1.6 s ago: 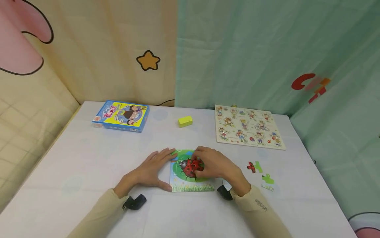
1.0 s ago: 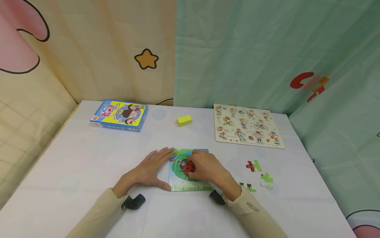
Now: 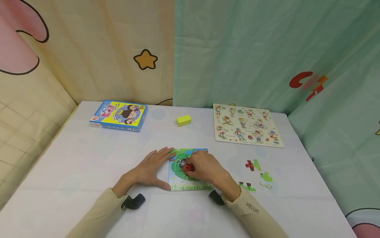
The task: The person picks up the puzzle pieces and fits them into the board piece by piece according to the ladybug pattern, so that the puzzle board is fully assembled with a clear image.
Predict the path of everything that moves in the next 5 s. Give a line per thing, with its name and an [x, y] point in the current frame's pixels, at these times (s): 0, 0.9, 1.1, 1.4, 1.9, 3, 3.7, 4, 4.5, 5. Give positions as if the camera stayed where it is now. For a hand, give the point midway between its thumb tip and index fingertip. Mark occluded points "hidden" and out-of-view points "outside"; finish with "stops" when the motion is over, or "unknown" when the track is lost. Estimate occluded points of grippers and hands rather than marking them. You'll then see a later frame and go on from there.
red spotted puzzle piece: [189, 168] [189, 168] [189, 169] [189, 170] [196, 158] stops
red and green puzzle piece: [253, 165] [253, 165] [253, 165] [253, 165] [253, 165] [253, 165] [254, 165] [249, 163] [222, 169] [205, 167]
right hand: [187, 173] [186, 174] [186, 174] [185, 171] [204, 164] [253, 167] [254, 167] [251, 167] [224, 174] [207, 172]

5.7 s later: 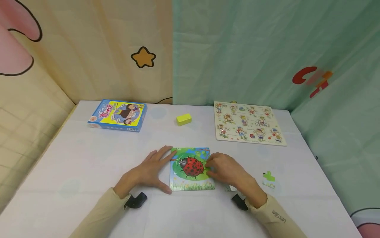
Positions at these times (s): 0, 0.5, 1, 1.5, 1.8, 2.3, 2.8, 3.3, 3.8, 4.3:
ladybug puzzle board: [192, 169] [192, 169] [194, 164] [194, 159] stops
red and green puzzle piece: [204, 167] [204, 168] [205, 163] [205, 157] stops
pale blue and dark green corner puzzle piece: [231, 188] [231, 188] [231, 188] [231, 188] [231, 188] [231, 188] [231, 183] [230, 184] [219, 178] [202, 174]
left hand: [172, 172] [173, 172] [174, 169] [174, 164] [174, 164] unknown
right hand: [206, 171] [204, 172] [208, 168] [209, 162] [210, 165] [222, 183] [226, 186] [226, 186] [216, 182] [198, 179]

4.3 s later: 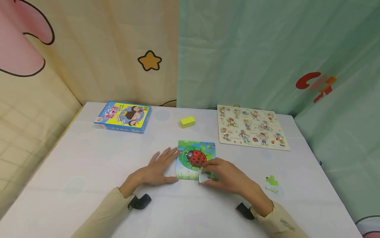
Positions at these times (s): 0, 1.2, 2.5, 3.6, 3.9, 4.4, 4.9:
pale blue and dark green corner puzzle piece: [205, 175] [184, 171] stops
right hand: [201, 180] [181, 174] [184, 173] [224, 183] [236, 190] [245, 193] [248, 193]

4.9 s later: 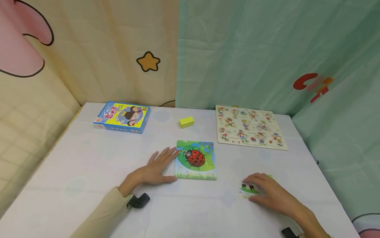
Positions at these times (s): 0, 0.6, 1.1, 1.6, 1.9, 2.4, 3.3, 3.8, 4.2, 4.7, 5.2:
grass puzzle piece with dark tabs: [249, 190] [247, 187] [237, 180] [221, 174] [215, 173] [198, 170] [194, 171] stops
right hand: [246, 192] [244, 191] [235, 184] [219, 179] [213, 177] [199, 174] [194, 176] stops

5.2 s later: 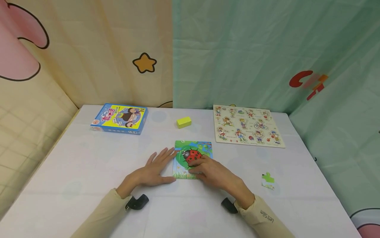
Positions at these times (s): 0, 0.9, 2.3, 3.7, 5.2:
light green and white corner puzzle piece: [268, 181] [268, 181] [268, 181] [268, 180] [246, 178]
right hand: [191, 176] [191, 175] [215, 172] [266, 178] [243, 180]

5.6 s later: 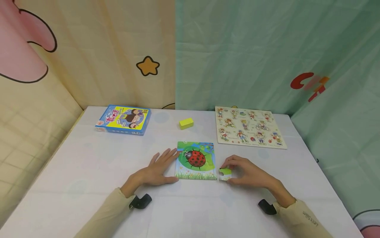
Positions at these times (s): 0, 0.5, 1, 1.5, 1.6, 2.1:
light green and white corner puzzle piece: [225, 174] [211, 171] [209, 171] [209, 171] [209, 171] hidden
right hand: [224, 176] [210, 174] [208, 173] stops

